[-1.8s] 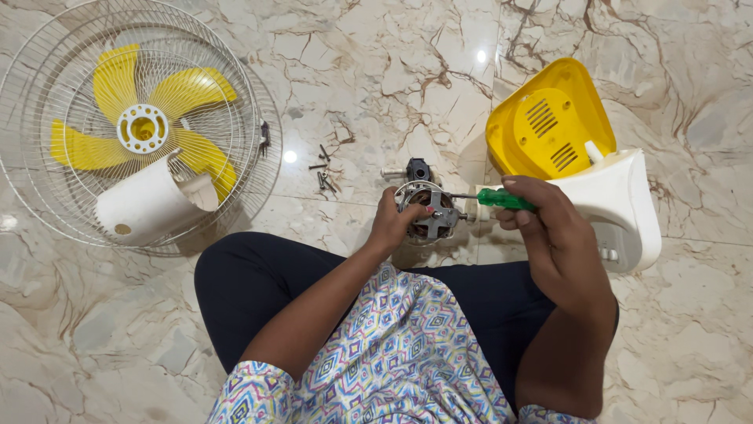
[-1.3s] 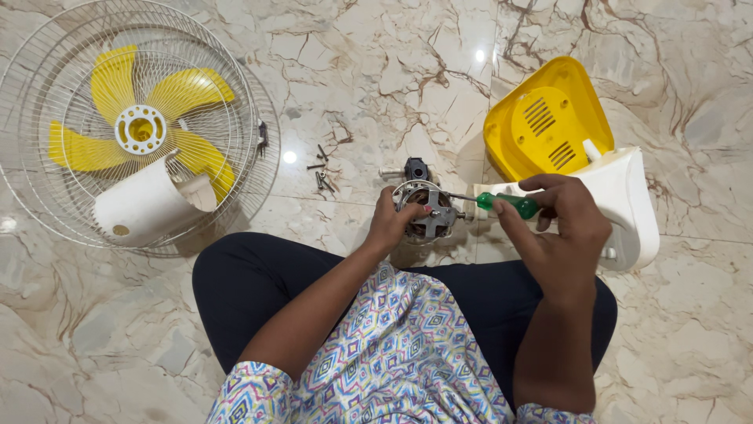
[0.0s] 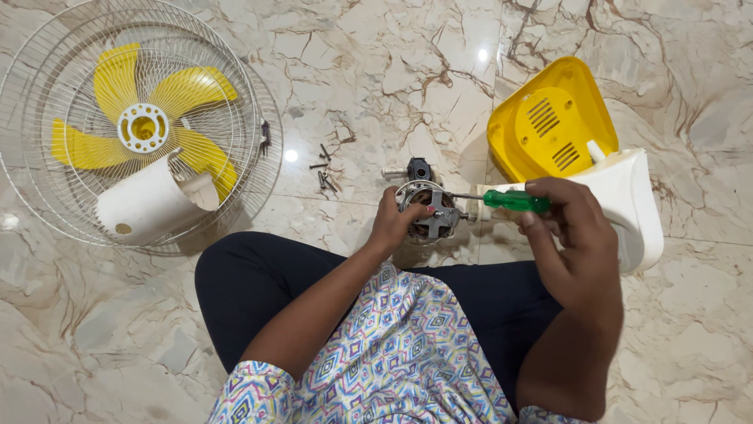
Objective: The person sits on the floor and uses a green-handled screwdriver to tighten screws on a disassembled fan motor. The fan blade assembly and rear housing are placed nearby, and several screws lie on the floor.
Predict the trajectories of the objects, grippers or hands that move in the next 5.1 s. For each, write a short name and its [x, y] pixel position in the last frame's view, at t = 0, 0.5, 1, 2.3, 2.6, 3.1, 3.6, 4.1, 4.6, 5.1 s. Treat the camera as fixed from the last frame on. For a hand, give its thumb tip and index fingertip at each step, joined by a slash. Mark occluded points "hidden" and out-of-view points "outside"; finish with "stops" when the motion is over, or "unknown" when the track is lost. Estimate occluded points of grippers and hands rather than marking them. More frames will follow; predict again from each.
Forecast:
right hand: [528, 213]/[535, 187] [520, 200]/[554, 198] [526, 220]/[533, 192] [503, 200]/[533, 190] [526, 209]/[516, 188] [505, 198]/[528, 187] [523, 213]/[526, 188] [512, 206]/[522, 187] [508, 198]/[540, 194] [521, 210]/[516, 184]

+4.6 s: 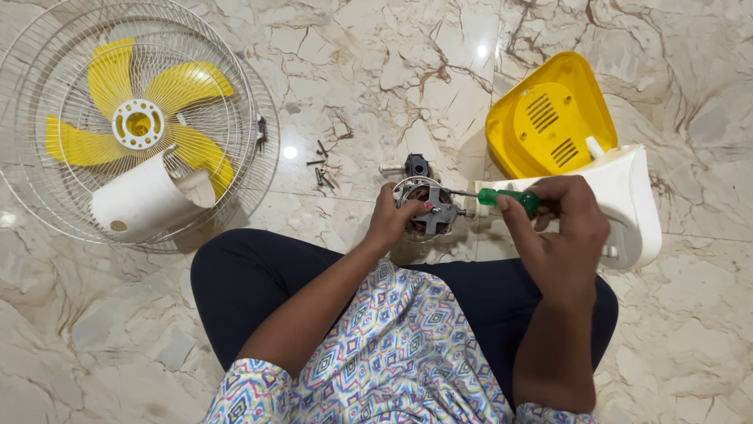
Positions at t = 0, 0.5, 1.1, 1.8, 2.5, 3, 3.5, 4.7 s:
right hand: [505, 195]/[538, 191] [519, 208]/[514, 181] [525, 202]/[513, 186] [510, 195]/[525, 182] [522, 194]/[542, 178] [523, 196]/[522, 172] [496, 197]/[524, 188] [504, 200]/[509, 173]

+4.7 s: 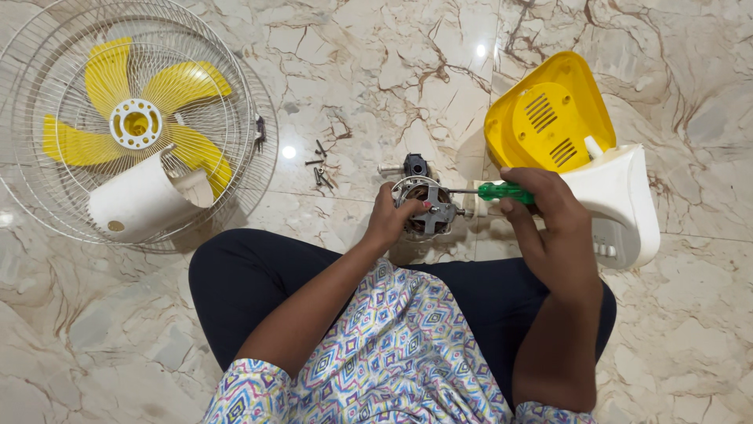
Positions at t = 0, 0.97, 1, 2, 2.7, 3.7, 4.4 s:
right hand: [504, 201]/[510, 174] [508, 193]/[519, 173] [512, 194]/[519, 173] [524, 210]/[528, 185] [511, 187]/[527, 186] [509, 187]/[524, 175] [505, 192]/[535, 197]

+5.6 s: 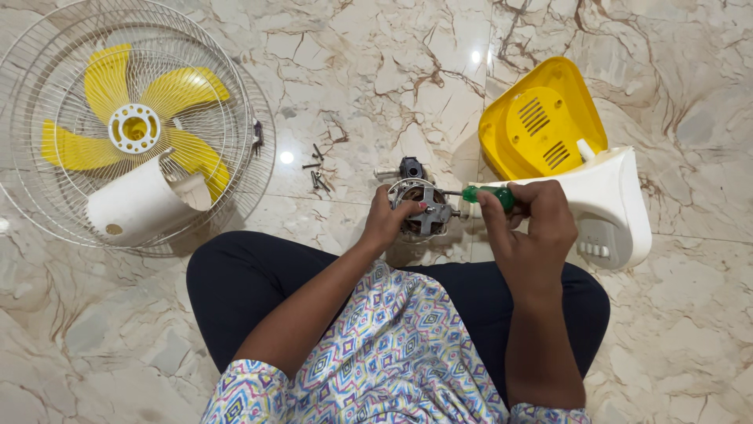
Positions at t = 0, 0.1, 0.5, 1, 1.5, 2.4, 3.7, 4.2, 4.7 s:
green-handled screwdriver: [479, 194] [484, 193] [483, 194] [472, 193] [480, 186] [481, 183] [517, 193] [452, 213] [451, 213]
left hand: [419, 204]/[401, 194] [420, 205]/[401, 194] [421, 206]/[401, 195] [419, 204]/[401, 192] [419, 204]/[401, 193] [420, 203]/[402, 191] [404, 183]/[403, 190] [400, 183]/[400, 191] [396, 174]/[404, 178]
right hand: [485, 192]/[515, 192] [495, 191]/[520, 178] [511, 202]/[513, 181] [484, 201]/[499, 183] [500, 192]/[505, 167] [487, 186]/[503, 155] [501, 186]/[523, 170] [436, 230]/[441, 202] [433, 221]/[439, 198]

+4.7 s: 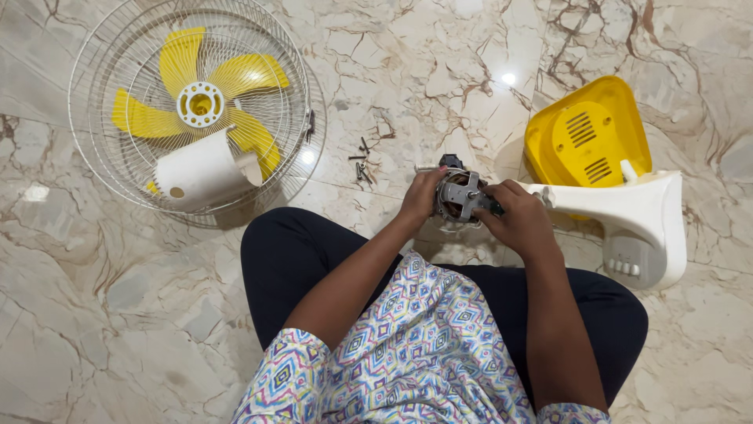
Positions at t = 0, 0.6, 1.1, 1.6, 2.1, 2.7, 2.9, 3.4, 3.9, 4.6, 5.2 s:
grey metal fan motor: [461, 194] [465, 188] [471, 188] [470, 187] [470, 186] stops
left hand: [440, 169]/[444, 175] [444, 168]/[435, 171] [374, 138]/[369, 121] [374, 149]/[377, 150] [369, 151]/[374, 150] [376, 149]/[375, 149] [378, 151]/[376, 151] [405, 118]/[405, 110] [454, 195]/[454, 186] [448, 196]/[458, 188] [455, 202]/[454, 196]
right hand: [477, 213]/[485, 191] [479, 204]/[489, 184] [483, 203]/[495, 184] stops

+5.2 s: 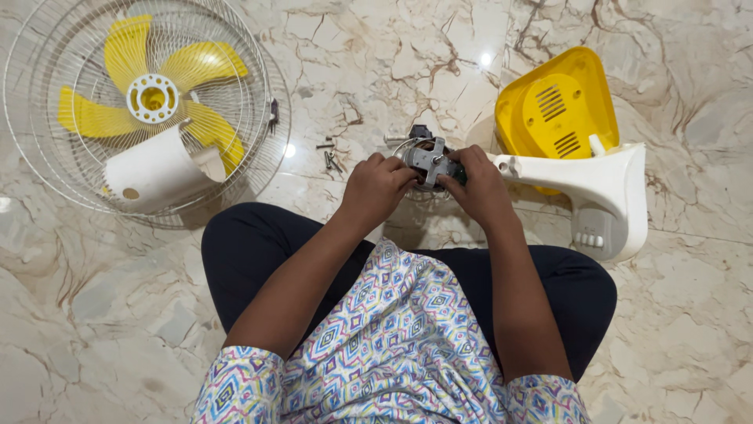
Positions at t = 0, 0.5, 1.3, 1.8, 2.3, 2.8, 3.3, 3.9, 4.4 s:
green-handled screwdriver: [458, 173] [457, 174] [455, 173] [458, 174] [481, 180] [446, 180] [442, 181] [423, 164] [429, 168]
left hand: [413, 185]/[411, 178] [412, 183]/[411, 179] [393, 183]/[408, 172] [420, 196]/[401, 149] [414, 189]/[403, 154] stops
right hand: [441, 180]/[453, 158] [441, 181]/[453, 160] [439, 180]/[451, 159] [438, 180]/[449, 153] [494, 176]/[515, 153] [449, 184]/[469, 172] [445, 184]/[461, 172] [431, 167]/[430, 128] [445, 177]/[442, 148]

